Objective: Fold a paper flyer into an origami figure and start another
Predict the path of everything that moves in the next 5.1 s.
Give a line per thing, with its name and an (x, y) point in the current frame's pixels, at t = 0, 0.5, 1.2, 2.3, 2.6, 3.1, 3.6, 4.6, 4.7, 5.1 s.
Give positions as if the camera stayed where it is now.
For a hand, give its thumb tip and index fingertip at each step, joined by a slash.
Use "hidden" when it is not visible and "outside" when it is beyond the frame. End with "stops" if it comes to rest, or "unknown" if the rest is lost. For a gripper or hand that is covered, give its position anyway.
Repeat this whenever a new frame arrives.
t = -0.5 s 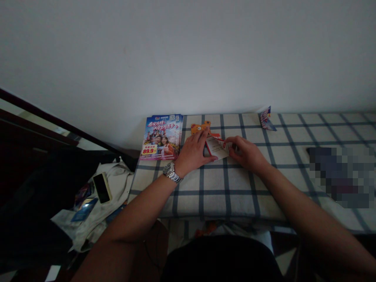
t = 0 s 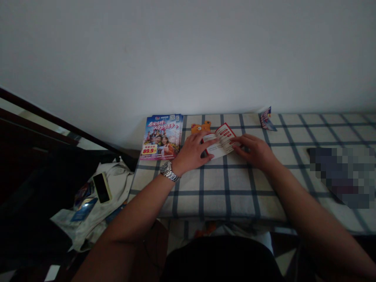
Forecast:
left hand: (212, 155)/(219, 140) (210, 156)/(224, 150) (217, 160)/(224, 152) (221, 166)/(228, 158) stops
right hand: (234, 147)/(230, 143) (232, 150)/(230, 149) (235, 150)/(233, 150) (228, 146)/(229, 144) (229, 146)/(228, 144) (228, 155)/(222, 149) stops

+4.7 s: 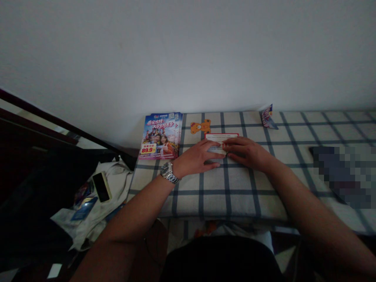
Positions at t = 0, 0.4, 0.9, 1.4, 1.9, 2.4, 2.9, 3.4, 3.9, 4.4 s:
right hand: (230, 155)/(222, 151) (230, 155)/(221, 150) (230, 154)/(221, 151) (226, 152)/(223, 150) (225, 152)/(222, 150) (227, 153)/(222, 151) (227, 155)/(219, 152) (227, 155)/(219, 152) (228, 158)/(219, 151) (229, 161)/(222, 159)

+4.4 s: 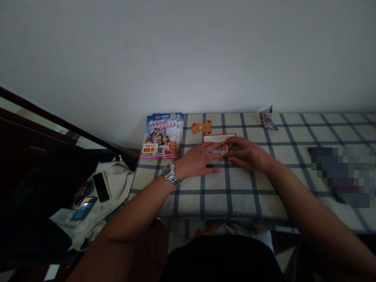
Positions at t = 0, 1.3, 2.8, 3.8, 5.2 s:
right hand: (231, 160)/(224, 159) (234, 155)/(232, 159) (240, 143)/(238, 146) (229, 152)/(226, 152) (229, 148)/(229, 149)

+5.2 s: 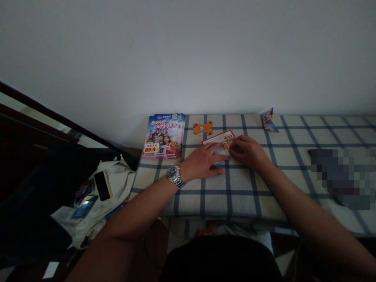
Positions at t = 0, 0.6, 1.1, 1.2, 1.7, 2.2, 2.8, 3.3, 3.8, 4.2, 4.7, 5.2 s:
left hand: (224, 172)/(229, 158) (222, 173)/(226, 159) (221, 174)/(225, 160) (221, 173)/(226, 160) (218, 163)/(222, 151) (217, 161)/(224, 153) (220, 169)/(226, 159) stops
right hand: (230, 149)/(230, 150) (233, 138)/(233, 139) (233, 135)/(235, 137) (230, 138)/(232, 139) (225, 153)/(222, 153) (226, 158)/(223, 155) (229, 154)/(228, 154) (231, 140)/(233, 141) (231, 140)/(233, 140) (232, 136)/(235, 137) (230, 141)/(230, 140) (230, 149)/(225, 147)

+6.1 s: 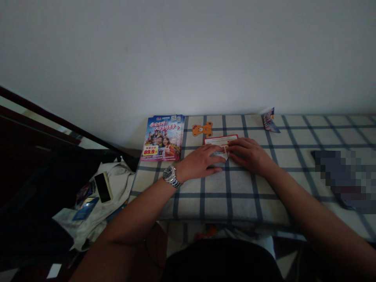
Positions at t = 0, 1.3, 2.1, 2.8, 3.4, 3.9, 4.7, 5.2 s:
left hand: (222, 170)/(226, 162) (219, 161)/(221, 160) (220, 155)/(220, 145) (219, 154)/(217, 147) (222, 158)/(225, 155) (219, 161)/(227, 156) stops
right hand: (231, 155)/(226, 152) (231, 161)/(223, 156) (229, 164)/(221, 159) (229, 166)/(221, 161) (232, 163)/(224, 159) (233, 162)/(224, 156) (233, 157)/(224, 152) (233, 158)/(224, 152)

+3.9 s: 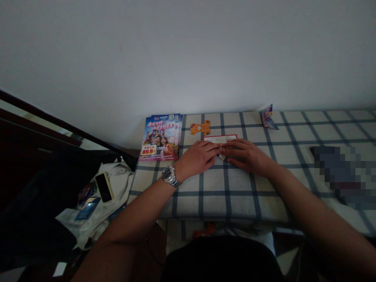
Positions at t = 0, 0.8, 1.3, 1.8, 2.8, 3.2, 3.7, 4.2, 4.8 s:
right hand: (229, 160)/(220, 154) (229, 155)/(220, 150) (229, 156)/(221, 150) (229, 156)/(220, 149) (227, 154)/(220, 148) stops

